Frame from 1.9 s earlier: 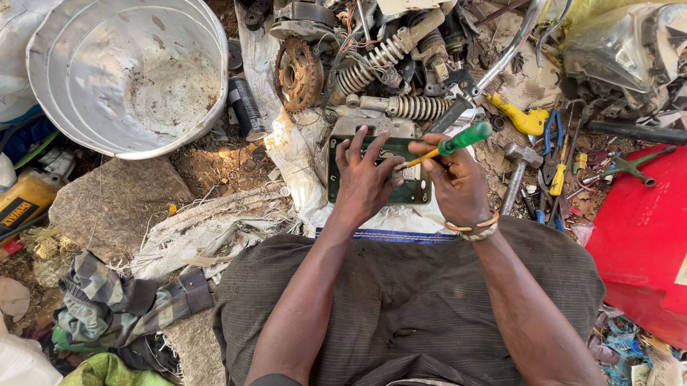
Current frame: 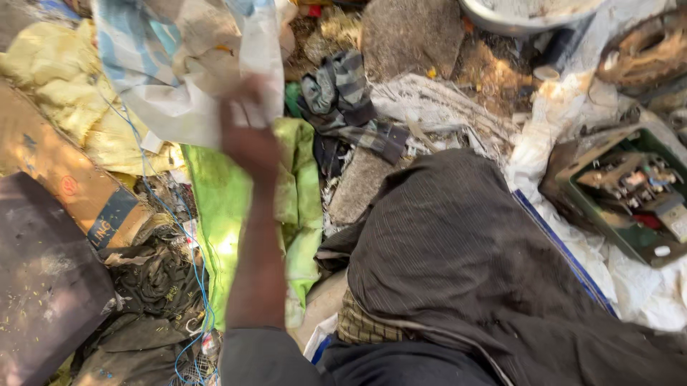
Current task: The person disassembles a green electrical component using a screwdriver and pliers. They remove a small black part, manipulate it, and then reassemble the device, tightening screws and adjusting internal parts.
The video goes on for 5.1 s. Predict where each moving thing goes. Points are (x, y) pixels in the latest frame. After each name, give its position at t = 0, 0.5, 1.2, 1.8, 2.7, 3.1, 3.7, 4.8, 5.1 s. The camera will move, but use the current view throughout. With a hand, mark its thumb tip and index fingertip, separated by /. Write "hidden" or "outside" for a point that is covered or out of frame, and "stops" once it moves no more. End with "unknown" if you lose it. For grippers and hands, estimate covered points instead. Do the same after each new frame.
green-handled screwdriver: hidden outside (312, 169) (652, 262) outside outside outside outside outside
black and brass switch mechanism: (623, 180) (623, 180) (623, 180) (623, 180) (659, 210) (674, 222) (675, 168) (558, 164) (565, 171)
lime green sack: (258, 220) (266, 195) (256, 210) (262, 171) (297, 163) stops
left hand: (251, 88)/(226, 73) (310, 201)/(309, 199) (257, 220)/(251, 207) (345, 203)/(338, 196) (669, 245)/outside (639, 248)/outside outside (591, 146)/(603, 156) (601, 157)/(610, 162)

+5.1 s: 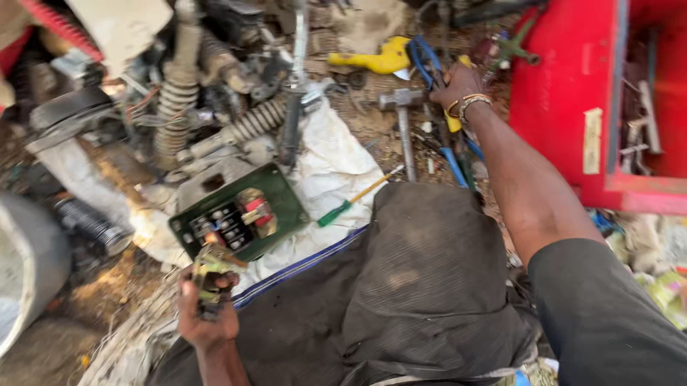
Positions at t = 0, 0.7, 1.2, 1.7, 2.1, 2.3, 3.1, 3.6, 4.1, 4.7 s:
blue-handled pliers: (433, 77) (411, 229) (299, 304) (278, 284) (248, 252) (247, 249) (222, 292) (238, 337) (245, 334) (255, 326)
black and brass switch mechanism: (214, 279) (219, 266) (234, 245) (243, 255) (249, 245) (256, 249) (214, 261) (233, 274) (231, 273) (239, 271)
left hand: (183, 284)/(196, 266) (206, 274)/(205, 257) (200, 263)/(214, 248) (208, 263)/(224, 244) (215, 264)/(244, 239) (224, 259)/(256, 242) (181, 287)/(187, 252) (196, 282)/(233, 273) (182, 281)/(215, 286) (194, 277)/(228, 280)
right hand: (434, 95)/(452, 80) (423, 204)/(392, 179) (330, 286)/(314, 269) (303, 272)/(299, 245) (267, 244)/(271, 223) (268, 241)/(271, 220) (255, 264)/(261, 239) (292, 270)/(289, 260) (301, 293)/(297, 257) (309, 296)/(317, 290)

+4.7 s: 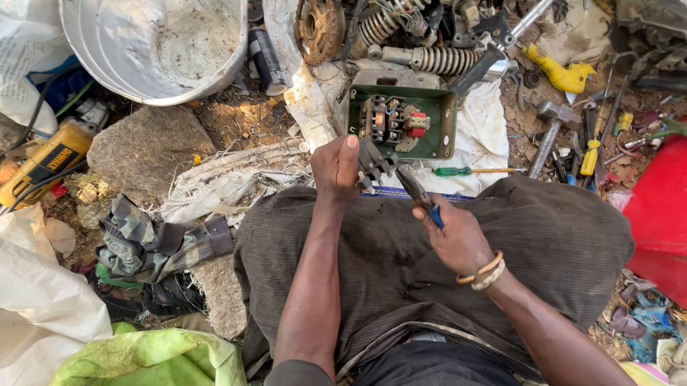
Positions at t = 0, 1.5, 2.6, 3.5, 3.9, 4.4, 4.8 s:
blue-handled pliers: (423, 202) (370, 169) (396, 239) (381, 178) (380, 181) (380, 202) (384, 226)
black and brass switch mechanism: (370, 162) (294, 139) (270, 145) (315, 140) (322, 146) (325, 146) (254, 142)
left hand: (346, 139)/(351, 164) (275, 130)/(280, 134) (238, 143)/(267, 138) (281, 123)/(304, 142) (295, 130)/(316, 145) (296, 131)/(311, 153) (227, 141)/(254, 136)
right hand: (412, 221)/(412, 221) (362, 183)/(369, 163) (377, 246)/(377, 245) (382, 196)/(380, 194) (380, 200)/(377, 180) (371, 210)/(365, 215) (377, 232)/(369, 234)

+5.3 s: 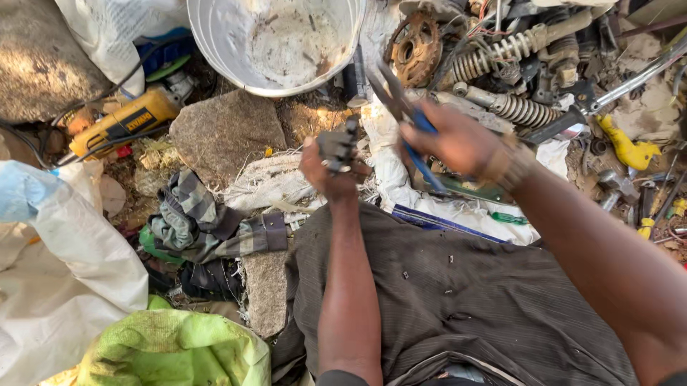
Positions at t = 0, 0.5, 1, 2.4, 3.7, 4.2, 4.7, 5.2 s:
blue-handled pliers: (411, 123) (436, 202) (439, 206) (439, 176) (512, 250) stops
black and brass switch mechanism: (338, 148) (383, 148) (384, 153) (320, 155) (331, 160) (337, 158) (336, 155) (343, 151)
left hand: (310, 145)/(339, 143) (357, 137)/(365, 155) (357, 139)/(365, 161) (286, 152)/(319, 144) (301, 152)/(328, 148) (302, 149)/(332, 145) (307, 146)/(335, 146) (319, 142)/(335, 141)
right hand: (401, 134)/(404, 142) (434, 225)/(427, 195) (431, 224)/(428, 203) (417, 180)/(423, 195) (456, 298)/(461, 289) (453, 300)/(451, 293) (460, 287)/(460, 281) (434, 284)/(431, 273)

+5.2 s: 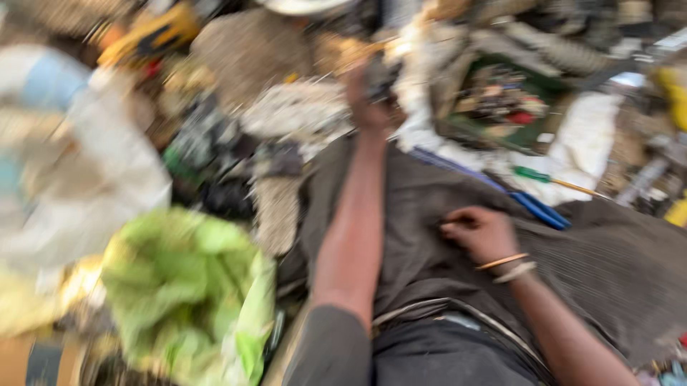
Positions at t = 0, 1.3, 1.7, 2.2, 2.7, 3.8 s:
black and brass switch mechanism: (379, 80) (455, 117) (465, 123) (429, 95) (462, 117) (406, 92)
left hand: (355, 68)/(372, 69) (427, 81)/(463, 104) (444, 94)/(455, 119) (402, 70)/(430, 91) (442, 86)/(436, 118) (386, 70)/(409, 85)
right hand: (452, 230)/(451, 220) (457, 157)/(479, 132) (490, 134)/(479, 139) (478, 167)/(482, 168) (457, 144)/(453, 147) (457, 160)/(453, 169)

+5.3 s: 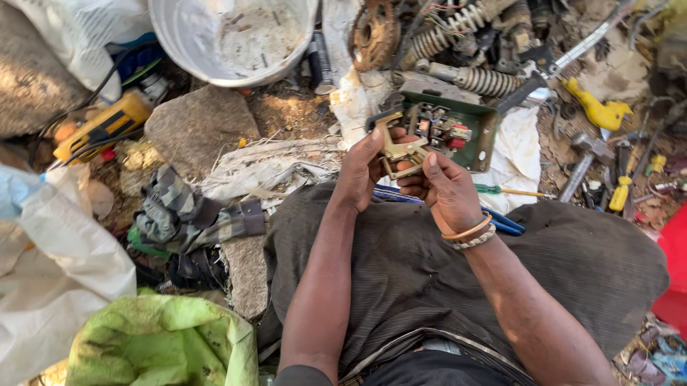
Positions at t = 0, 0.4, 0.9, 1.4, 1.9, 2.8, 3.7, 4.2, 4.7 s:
black and brass switch mechanism: (397, 147) (392, 145) (401, 149) (399, 152) (403, 152) (416, 146) (406, 152) (405, 151) (381, 152)
left hand: (376, 129)/(400, 133) (376, 132)/(403, 132) (376, 129)/(398, 137) (372, 128)/(389, 132) (385, 134)/(407, 131) (405, 139)/(405, 122) (408, 139)/(407, 127) (410, 142)/(402, 124) (366, 125)/(380, 122)
right hand: (436, 155)/(411, 154) (417, 171)/(416, 151) (443, 162)/(425, 160) (410, 181)/(418, 152) (398, 186)/(430, 160) (439, 164)/(436, 152) (412, 173)/(422, 161) (408, 168)/(415, 161) (489, 202)/(486, 189)

